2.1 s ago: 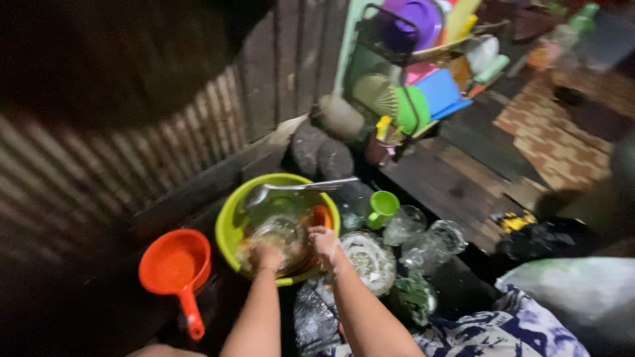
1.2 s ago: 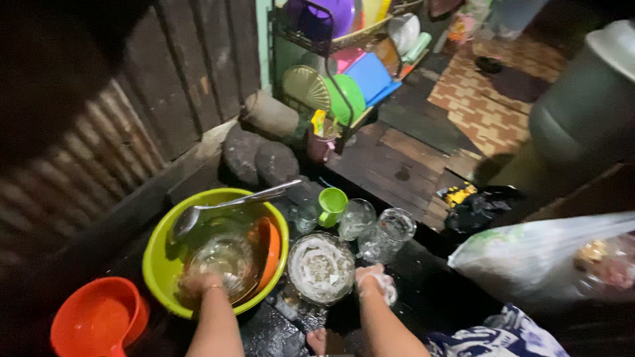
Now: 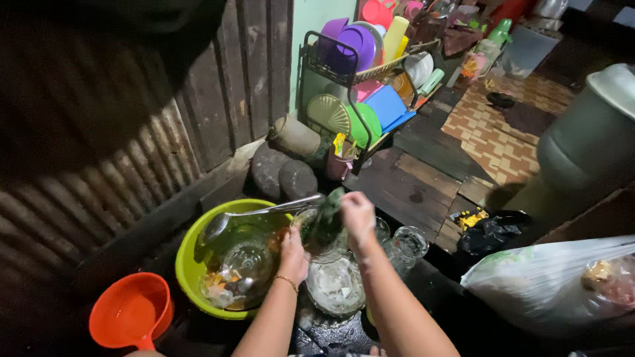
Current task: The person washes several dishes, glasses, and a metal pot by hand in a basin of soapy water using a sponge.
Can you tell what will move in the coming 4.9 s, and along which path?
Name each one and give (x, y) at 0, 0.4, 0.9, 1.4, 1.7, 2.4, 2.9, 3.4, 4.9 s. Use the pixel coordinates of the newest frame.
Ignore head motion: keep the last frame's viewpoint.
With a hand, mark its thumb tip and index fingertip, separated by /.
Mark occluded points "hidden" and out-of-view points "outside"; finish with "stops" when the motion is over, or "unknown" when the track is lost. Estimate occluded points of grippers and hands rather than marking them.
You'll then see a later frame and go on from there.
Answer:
green scouring pad: (328, 218) (326, 243) (319, 238) (329, 259) (347, 232) (348, 216) (340, 217) (335, 225) (356, 224)
small clear glass dish: (317, 234) (321, 244) (319, 244) (327, 250) (331, 242) (341, 228) (337, 234) (332, 236) (345, 238)
left hand: (292, 228)/(300, 224) (296, 238)/(304, 237) (294, 232)/(305, 235) (301, 230)/(313, 229) (314, 223)/(328, 222) (346, 242)/(345, 235) (338, 250)/(341, 238) (318, 232)/(329, 232) (344, 254)/(345, 237)
right hand: (341, 201)/(340, 196) (314, 249)/(309, 227) (309, 248)/(307, 236) (322, 270)/(315, 249) (345, 245)/(338, 235) (337, 223)/(338, 213) (331, 222)/(329, 217) (329, 222)/(328, 220) (347, 215)/(347, 213)

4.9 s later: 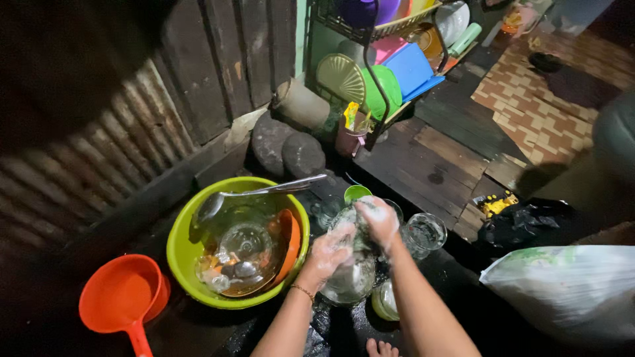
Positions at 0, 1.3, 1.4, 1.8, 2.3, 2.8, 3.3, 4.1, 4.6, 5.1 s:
green scouring pad: (365, 224) (347, 224) (337, 233) (363, 233) (368, 212) (369, 183) (346, 222) (361, 209) (343, 228) (372, 235)
small clear glass dish: (351, 236) (348, 240) (341, 242) (340, 220) (343, 228) (340, 237) (340, 238) (343, 233) (340, 231) (334, 220)
left hand: (349, 254)/(352, 234) (349, 250)/(352, 236) (345, 242)/(350, 234) (330, 220)/(341, 213) (321, 221)/(336, 219) (317, 222)/(328, 221) (326, 226)/(337, 234) (322, 222)/(341, 220) (324, 226)/(336, 222) (306, 212)/(329, 201)
right hand: (355, 209)/(356, 206) (336, 221)/(339, 216) (328, 230)/(328, 223) (366, 220)/(366, 207) (365, 196)/(363, 195) (394, 163)/(382, 164) (338, 215)/(339, 208) (357, 196)/(365, 195) (329, 229)/(338, 215) (362, 226)/(374, 221)

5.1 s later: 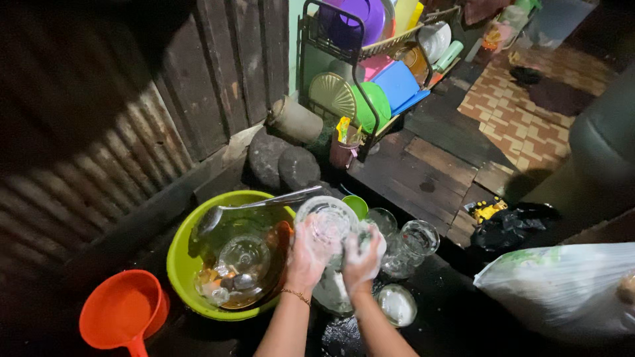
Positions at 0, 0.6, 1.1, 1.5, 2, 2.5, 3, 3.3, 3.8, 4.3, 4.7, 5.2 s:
green scouring pad: (363, 242) (355, 243) (350, 238) (340, 257) (356, 261) (353, 265) (335, 259) (298, 250) (263, 249) (264, 227) (277, 225) (304, 232)
small clear glass dish: (325, 226) (328, 237) (331, 249) (326, 252) (334, 260) (330, 266) (340, 282) stops
small metal spoon: (243, 282) (243, 282) (243, 282) (243, 282) (243, 282) (243, 282) (243, 282) (243, 282) (223, 272) (233, 232) (267, 244) (295, 240)
left hand: (300, 221)/(321, 210) (304, 226)/(315, 228) (305, 234)/(321, 233) (302, 240)/(316, 239) (310, 249)/(310, 250) (320, 272)/(313, 261) (316, 252)/(318, 250) (272, 250)/(274, 247) (249, 280)/(246, 276) (241, 238)/(241, 235) (277, 254)/(280, 244) (302, 253)/(307, 249)
right hand: (354, 233)/(365, 228) (340, 244)/(341, 235) (337, 243)/(341, 229) (326, 264)/(328, 243) (343, 264)/(349, 243) (344, 263)/(353, 253) (334, 245)/(329, 246) (298, 235)/(291, 237) (257, 239)/(252, 241) (258, 227)/(258, 217) (268, 225)/(274, 210) (291, 239)/(298, 220)

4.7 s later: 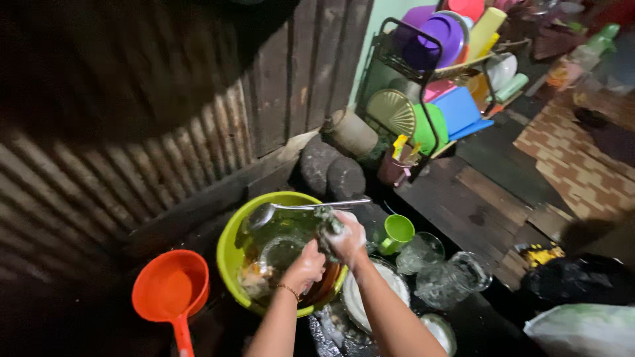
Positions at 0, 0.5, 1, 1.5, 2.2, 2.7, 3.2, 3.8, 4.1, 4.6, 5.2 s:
green scouring pad: (330, 228) (358, 239) (404, 236) (395, 242) (404, 238) (403, 245) (393, 272) (401, 251) (378, 249) (312, 248) (306, 252)
small metal spoon: (319, 245) (345, 246) (387, 247) (382, 247) (396, 243) (391, 245) (392, 230) hidden hidden hidden hidden
left hand: (324, 256)/(327, 247) (347, 260)/(352, 257) (379, 248)/(386, 264) (382, 261)/(379, 264) (390, 255)/(390, 254) (384, 257)/(388, 256) (393, 244)/(393, 244) (382, 232)/(384, 238) (358, 224)/(360, 227) (278, 255)/(275, 251) (268, 257)/(268, 257)
right hand: (322, 227)/(329, 213) (344, 244)/(352, 227) (407, 218)/(400, 216) (386, 237)/(392, 232) (413, 223)/(404, 228) (400, 234)/(405, 236) (405, 254)/(399, 255) (411, 232)/(398, 233) (390, 228)/(376, 230) (322, 224)/(304, 233) (314, 230)/(299, 234)

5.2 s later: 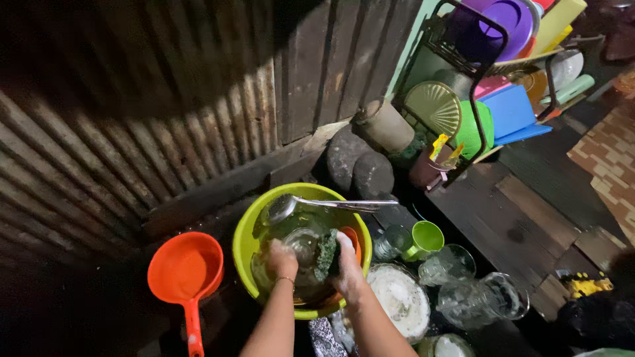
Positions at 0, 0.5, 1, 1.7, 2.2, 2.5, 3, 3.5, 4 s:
green scouring pad: (326, 255) (336, 242) (346, 262) (407, 266) (416, 292) (442, 286) (433, 281) (431, 271) (400, 304)
small clear glass dish: (301, 252) (320, 240) (318, 239) (396, 259) (412, 274) (418, 312) (409, 304) (409, 297) (394, 277)
left hand: (285, 250)/(285, 250) (306, 231)/(311, 224) (300, 226)/(304, 220) (377, 252)/(376, 249) (390, 254)/(393, 250) (404, 281)/(409, 273) (407, 285)/(408, 275) (397, 279)/(403, 273) (373, 260)/(377, 252)
right hand: (338, 232)/(321, 234) (339, 233)/(335, 232) (338, 285)/(331, 256) (388, 272)/(397, 252) (401, 291)/(399, 271) (428, 282)/(435, 260) (419, 277)/(427, 265) (424, 263)/(424, 256) (387, 303)/(396, 285)

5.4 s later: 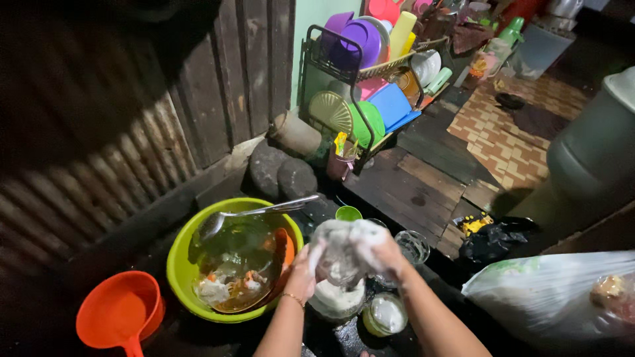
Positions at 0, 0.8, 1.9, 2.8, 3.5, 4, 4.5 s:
green scouring pad: (365, 243) (361, 223) (355, 215) (332, 233) (338, 243) (352, 256) (369, 271)
small clear glass dish: (337, 253) (344, 250) (334, 242) (332, 249) (333, 241) (329, 239) (330, 270)
left hand: (320, 242)/(319, 241) (347, 259)/(348, 251) (323, 239)/(328, 235) (344, 252)/(343, 237) (319, 233)/(330, 230) (328, 235)/(333, 232) (338, 285)/(343, 282)
right hand: (357, 244)/(350, 234) (348, 219)/(347, 215) (349, 212)/(347, 206) (326, 232)/(326, 224) (336, 241)/(334, 231) (355, 244)/(356, 241) (372, 253)/(363, 256)

